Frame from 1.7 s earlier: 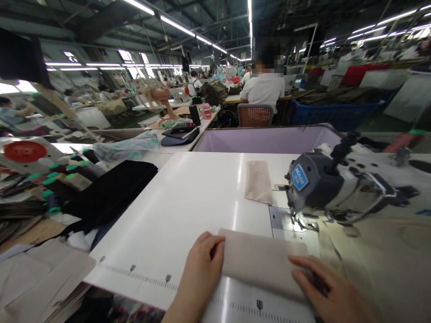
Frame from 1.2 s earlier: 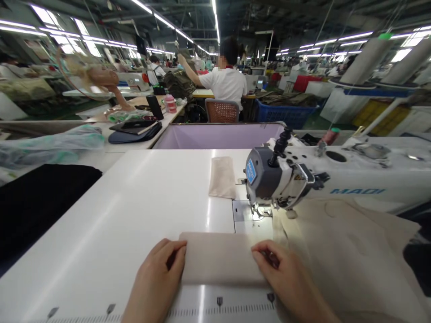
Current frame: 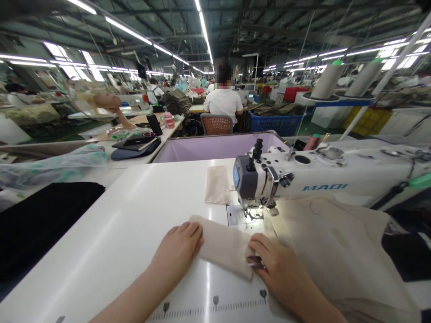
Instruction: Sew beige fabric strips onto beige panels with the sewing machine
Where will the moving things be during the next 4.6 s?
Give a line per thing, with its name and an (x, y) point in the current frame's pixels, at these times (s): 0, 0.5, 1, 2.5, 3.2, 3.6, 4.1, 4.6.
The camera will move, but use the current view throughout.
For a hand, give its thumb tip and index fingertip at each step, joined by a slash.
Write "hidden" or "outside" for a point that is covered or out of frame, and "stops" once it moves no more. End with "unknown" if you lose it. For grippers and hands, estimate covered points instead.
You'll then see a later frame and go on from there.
folded beige fabric piece: (222, 246) (235, 218) (235, 214) (235, 214) (231, 194) (230, 193) (214, 236) (215, 229)
small metal thread snips: (255, 261) (251, 250) (250, 246) (252, 249) (250, 234) (250, 234) (257, 255) (255, 251)
left hand: (200, 238)/(205, 234) (236, 204)/(238, 199) (236, 201)/(238, 198) (245, 245)/(254, 240) (241, 223)/(250, 218) (241, 222)/(250, 217) (247, 262)/(255, 248) (246, 254)/(253, 240)
right hand: (260, 261)/(248, 256) (253, 250)/(246, 246) (252, 247)/(246, 243) (259, 252)/(246, 238) (257, 237)/(245, 231) (256, 237)/(246, 232) (264, 260)/(249, 244) (261, 252)/(249, 244)

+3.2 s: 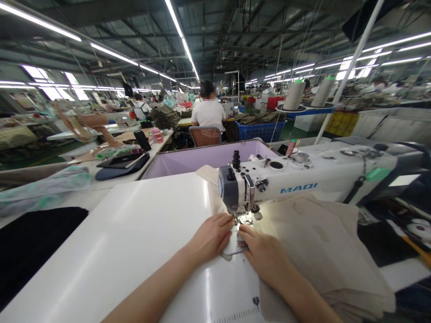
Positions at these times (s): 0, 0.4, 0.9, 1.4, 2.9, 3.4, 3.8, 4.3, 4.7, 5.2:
folded beige fabric piece: (221, 205) (220, 203) (206, 250) (207, 243) (205, 267) (216, 251) (201, 249) (202, 242) stops
small metal thread snips: (242, 243) (242, 243) (250, 264) (248, 260) (248, 255) (244, 284) (247, 268) (246, 254) (246, 256) (249, 267)
left hand: (232, 233)/(241, 227) (232, 232)/(240, 226) (240, 273)/(247, 257) (238, 265)/(244, 249) (208, 242)/(214, 243) (204, 247)/(208, 246) (239, 255)/(246, 238) (240, 245)/(243, 231) (240, 246)/(243, 232) (239, 263)/(246, 249)
right hand: (249, 246)/(238, 241) (248, 246)/(238, 242) (257, 268)/(241, 254) (253, 261)/(242, 253) (255, 258)/(241, 246) (248, 284)/(237, 277) (255, 274)/(241, 261) (253, 258)/(241, 251) (254, 259)/(241, 251) (257, 269)/(241, 255)

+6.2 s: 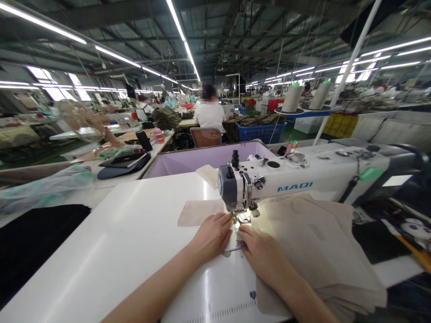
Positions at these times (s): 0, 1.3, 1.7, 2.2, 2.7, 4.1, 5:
folded beige fabric piece: (205, 213) (235, 281) (237, 270) (235, 252) (227, 248) (207, 182) (207, 182)
folded beige fabric piece: hidden hidden hidden hidden hidden (268, 246) (219, 287)
small metal thread snips: (241, 243) (247, 262) (244, 251) (243, 240) (256, 252) (256, 290) (260, 269)
left hand: (231, 231)/(237, 225) (234, 255)/(239, 250) (234, 247)/(237, 246) (232, 237)/(237, 229) (227, 238)/(228, 223) (232, 260)/(248, 251) (180, 266)/(177, 277)
right hand: (246, 245)/(237, 239) (253, 265)/(240, 254) (249, 252)/(241, 248) (247, 243)/(240, 241) (264, 257)/(250, 247) (262, 285)/(255, 284) (247, 266)/(248, 266)

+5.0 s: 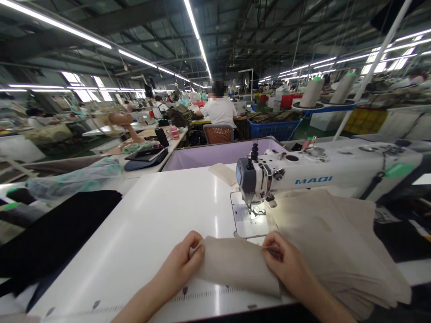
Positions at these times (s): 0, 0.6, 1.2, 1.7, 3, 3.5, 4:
small metal thread snips: (275, 253) (273, 272) (272, 267) (281, 267) hidden hidden (277, 268)
left hand: (202, 243)/(200, 253) (198, 252)/(197, 259) (201, 252)/(203, 259) (202, 257)/(203, 245) (198, 261)/(199, 248) (198, 259)/(199, 250) (202, 264)/(214, 254)
right hand: (262, 249)/(263, 249) (265, 270)/(262, 277) (263, 262)/(258, 261) (266, 266)/(263, 263) unknown

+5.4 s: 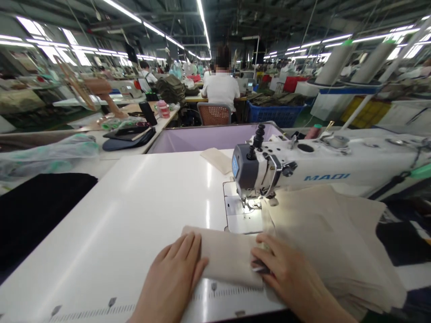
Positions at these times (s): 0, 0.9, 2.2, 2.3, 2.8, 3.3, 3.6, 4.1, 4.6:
folded beige fabric piece: (224, 256) (236, 213) (236, 206) (233, 204) (231, 189) (228, 184) (227, 184) (211, 196) (209, 204)
small metal thread snips: (259, 266) (248, 242) (251, 242) (251, 243) (247, 224) (249, 227) (249, 225) (251, 232) (251, 241)
left hand: (202, 254)/(203, 237) (234, 198)/(237, 187) (238, 215)/(239, 218) (244, 233)/(248, 234) (240, 219)/(247, 219) (238, 215)/(247, 211) (236, 213)/(245, 208) (237, 228)/(239, 222) (240, 240)/(238, 227)
right hand: (269, 268)/(254, 261) (251, 241)/(243, 235) (257, 243)/(246, 238) (259, 245)/(246, 237) (255, 227)/(242, 218) (256, 229)/(243, 224) (255, 227)/(243, 221) (259, 236)/(244, 225) (259, 245)/(244, 232)

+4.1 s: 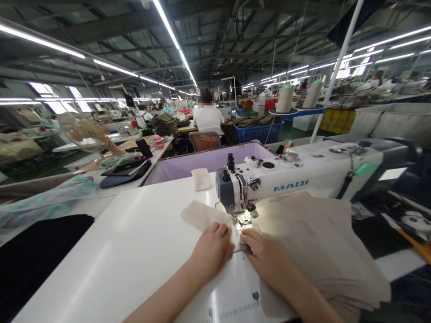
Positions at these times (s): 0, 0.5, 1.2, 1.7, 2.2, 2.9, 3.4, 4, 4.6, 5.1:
folded beige fabric piece: (205, 218) (204, 226) (217, 206) (215, 204) (204, 245) (205, 236) (203, 220) (204, 233) (206, 245) (206, 245)
small metal thread snips: (245, 249) (246, 258) (246, 257) (245, 256) (246, 261) (243, 250) (242, 242) (247, 253) stops
left hand: (232, 247)/(234, 241) (237, 259)/(234, 246) (228, 237)/(230, 221) (229, 239)/(232, 225) (237, 267)/(242, 253) (237, 256)/(240, 245) (232, 231)/(236, 225) (232, 252)/(235, 231) (238, 275)/(240, 244) (239, 275)/(240, 244)
right hand: (252, 251)/(238, 243) (254, 261)/(239, 251) (252, 258)/(239, 253) (251, 258)/(239, 251) (253, 265)/(239, 254) (248, 252)/(240, 247) (247, 246)/(238, 243) (252, 256)/(240, 245) (253, 259)/(238, 248) (252, 255)/(239, 247)

